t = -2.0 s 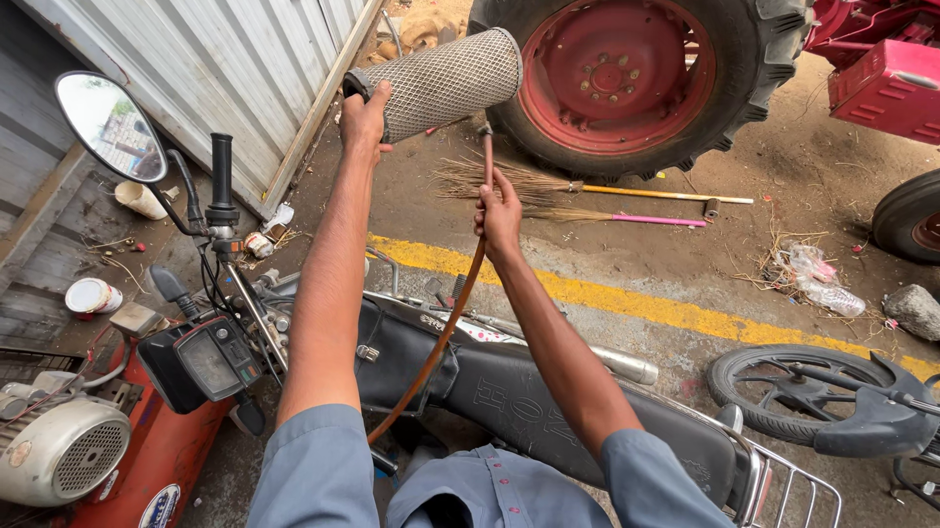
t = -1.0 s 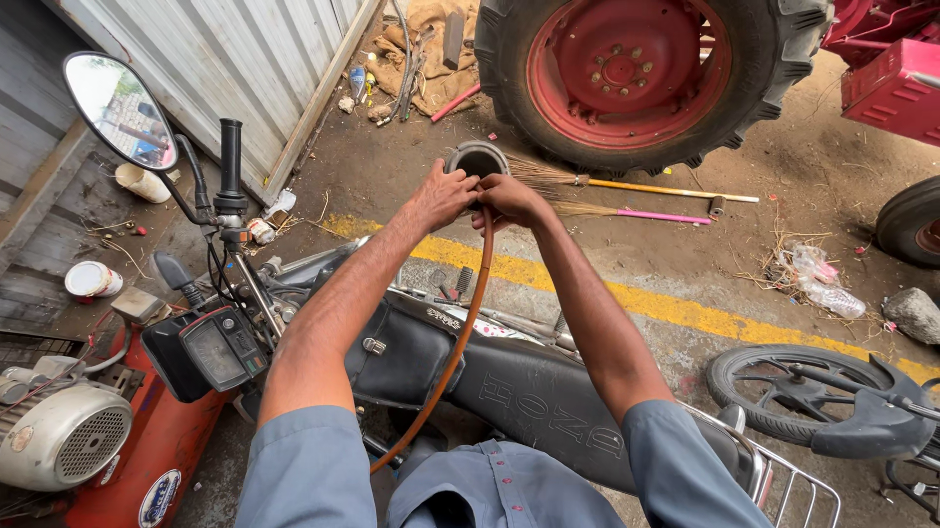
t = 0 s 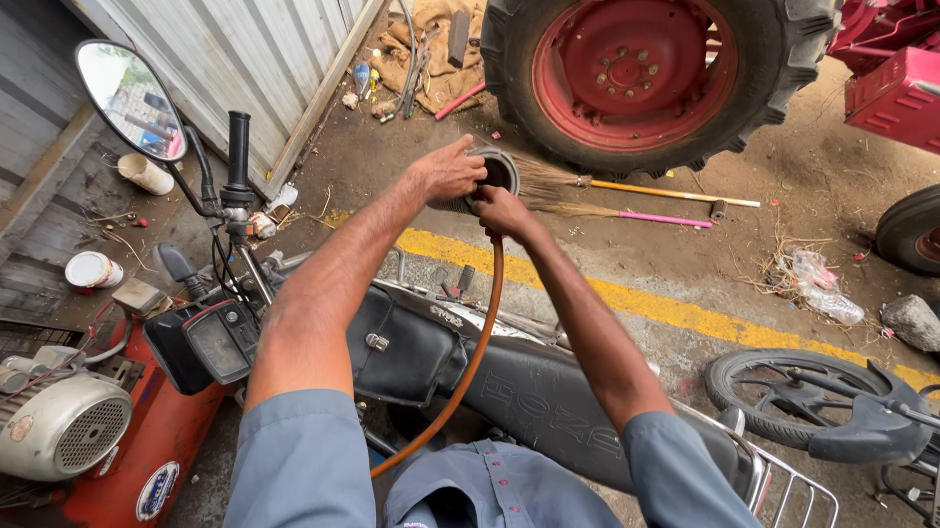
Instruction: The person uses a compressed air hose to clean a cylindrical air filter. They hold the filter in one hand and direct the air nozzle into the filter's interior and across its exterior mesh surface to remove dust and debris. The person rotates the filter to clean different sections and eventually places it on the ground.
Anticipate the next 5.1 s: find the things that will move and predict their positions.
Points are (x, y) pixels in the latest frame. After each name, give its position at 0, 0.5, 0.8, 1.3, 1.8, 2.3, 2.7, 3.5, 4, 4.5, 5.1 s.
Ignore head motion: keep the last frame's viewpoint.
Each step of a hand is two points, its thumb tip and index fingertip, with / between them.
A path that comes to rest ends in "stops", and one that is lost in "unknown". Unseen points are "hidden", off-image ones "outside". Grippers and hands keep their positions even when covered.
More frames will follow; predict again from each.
cylindrical mesh air filter: (485, 172) (472, 180) (450, 203) (451, 175) (448, 166) (466, 168) (456, 166) (460, 158) (444, 154) (445, 143) (405, 123)
orange compressed air hose: (493, 301) (477, 302) (467, 332) (461, 326) (461, 328) (463, 316) (465, 311) (463, 315) (476, 330) (450, 309) (478, 364)
left hand: (463, 189)/(459, 187) (475, 175)/(490, 163) (437, 198)/(442, 213) (436, 176)/(451, 179) (436, 166)/(434, 183) (463, 171)/(445, 186) (457, 170)/(437, 185) (465, 166)/(434, 178) (457, 158)/(422, 178) (442, 151)/(427, 164) (421, 137)/(382, 146)
right hand: (474, 205)/(476, 208) (468, 207)/(484, 203) (461, 242)/(474, 240) (479, 246)/(482, 228) (479, 233)/(478, 216) (488, 220)/(485, 218) (487, 216)/(483, 215) (485, 219)/(482, 214) (479, 219)/(476, 213) (487, 213)/(479, 200) (494, 263)/(491, 242)

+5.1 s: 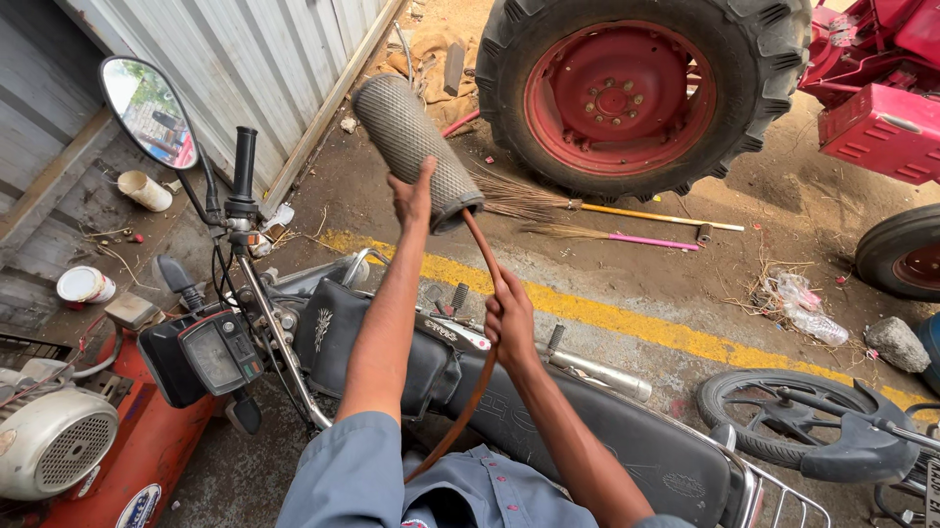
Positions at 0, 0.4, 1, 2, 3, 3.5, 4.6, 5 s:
cylindrical mesh air filter: (416, 150) (393, 121) (414, 106) (391, 6) (446, 62) (464, 49) (460, 27) (436, 15)
orange compressed air hose: (483, 381) (496, 400) (500, 283) (506, 303) (518, 276) (528, 284) (542, 282) (542, 289)
left hand: (430, 163)/(392, 171) (421, 135)/(364, 138) (434, 152)/(375, 109) (426, 63)/(351, 25) (429, 113)/(439, 41) (459, 112)/(436, 32) (456, 91)/(413, 16) (449, 64)/(388, 3)
right hand: (500, 282)/(496, 263) (513, 307)/(516, 277) (527, 142)/(532, 119) (528, 200)/(534, 174) (551, 169)/(554, 154) (549, 165)/(550, 148) (540, 171)/(536, 156) (540, 178)/(534, 164)

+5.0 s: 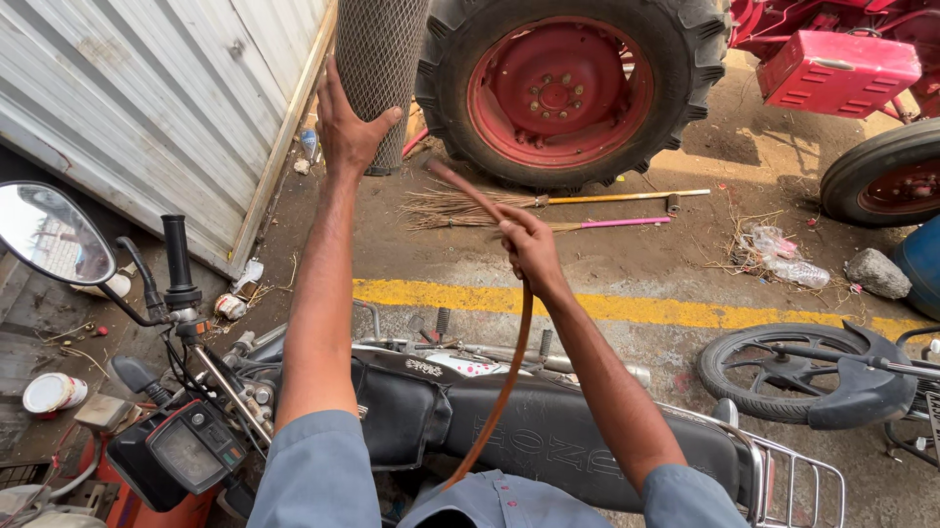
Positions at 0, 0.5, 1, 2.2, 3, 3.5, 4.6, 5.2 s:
cylindrical mesh air filter: (380, 66) (480, 218) (459, 215) (402, 133) (360, 103) (375, 140) (342, 137) (486, 323)
orange compressed air hose: (523, 334) (471, 358) (474, 360) (504, 361) (492, 384) (501, 340) (516, 392) (413, 446)
left hand: (401, 113)/(329, 59) (446, 238)/(448, 203) (474, 222)/(429, 164) (418, 178)/(357, 117) (392, 130)/(307, 97) (392, 171)/(333, 109) (336, 147)/(311, 118) (482, 306)/(478, 272)
right hand: (507, 222)/(500, 206) (506, 240)/(498, 237) (502, 245)/(501, 237) (488, 225)/(486, 195) (472, 269)/(470, 244) (505, 201)/(502, 172) (520, 275)/(512, 255) (494, 310)/(474, 300)

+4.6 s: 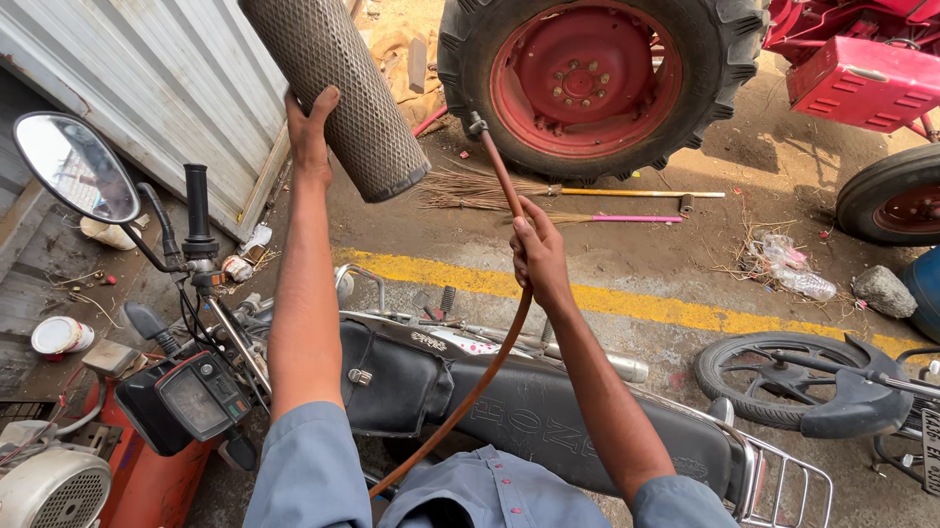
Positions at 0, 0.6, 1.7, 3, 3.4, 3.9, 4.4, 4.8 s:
cylindrical mesh air filter: (341, 91) (484, 276) (410, 216) (392, 158) (391, 154) (400, 154) (397, 136) (388, 136)
orange compressed air hose: (513, 334) (414, 396) (447, 371) (471, 362) (478, 354) (507, 345) (491, 379) (483, 382)
left hand: (335, 98)/(310, 73) (479, 252)/(475, 223) (345, 257)/(352, 246) (352, 153)/(360, 157) (341, 158)/(353, 162) (324, 157)/(337, 154) (311, 165)/(322, 157) (313, 187)/(318, 177)
right hand: (516, 221)/(508, 204) (492, 267)/(472, 257) (493, 271)/(492, 251) (457, 246)/(451, 221) (473, 244)/(472, 220) (512, 225)/(515, 205) (463, 280)/(455, 257) (444, 282)/(433, 257)

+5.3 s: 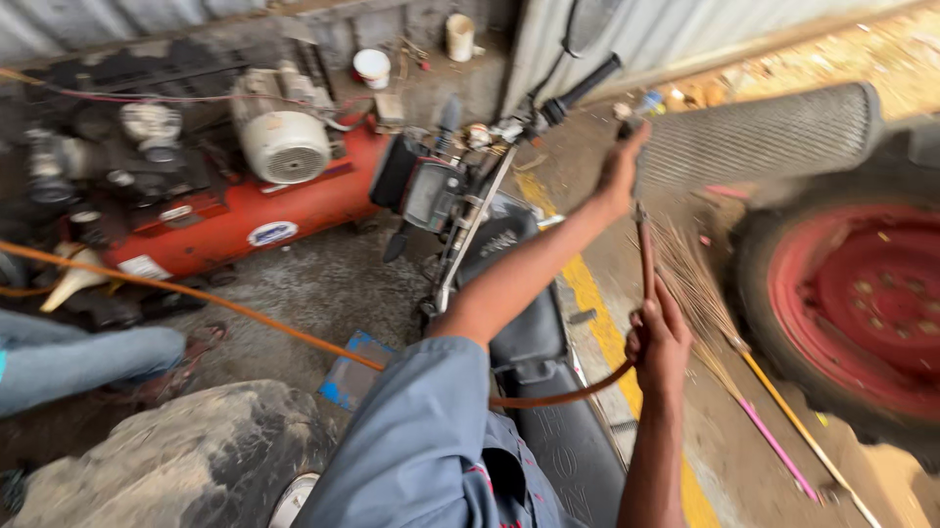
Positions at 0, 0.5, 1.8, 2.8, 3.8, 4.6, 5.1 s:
cylindrical mesh air filter: (752, 139) (702, 152) (672, 151) (601, 122) (306, 0) outside outside
orange compressed air hose: (587, 392) (594, 380) (630, 417) (436, 363) (364, 356) (305, 266) (221, 155)
left hand: (644, 126)/(657, 126) (618, 122)/(644, 126) (567, 151)/(599, 152) (567, 93)/(536, 106) (227, 99)/(236, 79) (101, 33)/(106, 18) outside
right hand: (666, 302)/(676, 277) (685, 296)/(702, 276) (709, 314)/(713, 287) (548, 242)/(564, 196) (344, 243)/(346, 187) (260, 128)/(262, 86) outside

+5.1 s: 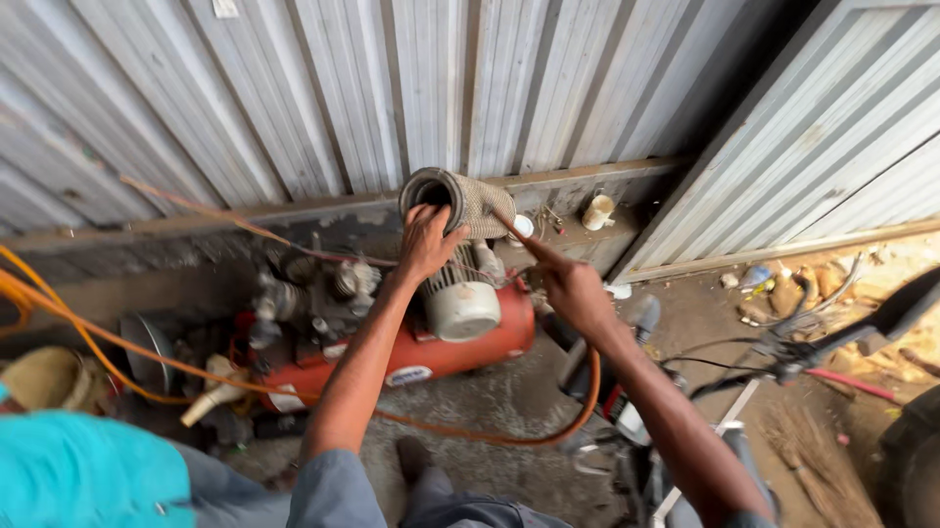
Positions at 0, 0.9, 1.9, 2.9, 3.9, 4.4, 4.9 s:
cylindrical mesh air filter: (463, 204) (435, 131) (421, 138) (424, 122) (435, 167) (381, 140) (389, 119)
orange compressed air hose: (587, 409) (506, 313) (430, 339) (460, 328) (437, 308) (459, 328) (451, 331)
left hand: (465, 227)/(451, 207) (385, 138)/(385, 133) (370, 159)/(375, 151) (348, 140)/(363, 138) (369, 203)/(382, 198) (327, 173)/(339, 170) (337, 133)/(346, 134)
right hand: (542, 271)/(530, 237) (495, 207)/(496, 189) (421, 231)/(428, 211) (487, 219)/(492, 205) (502, 216)/(487, 218) (481, 255)/(491, 231) (446, 237)/(446, 215)

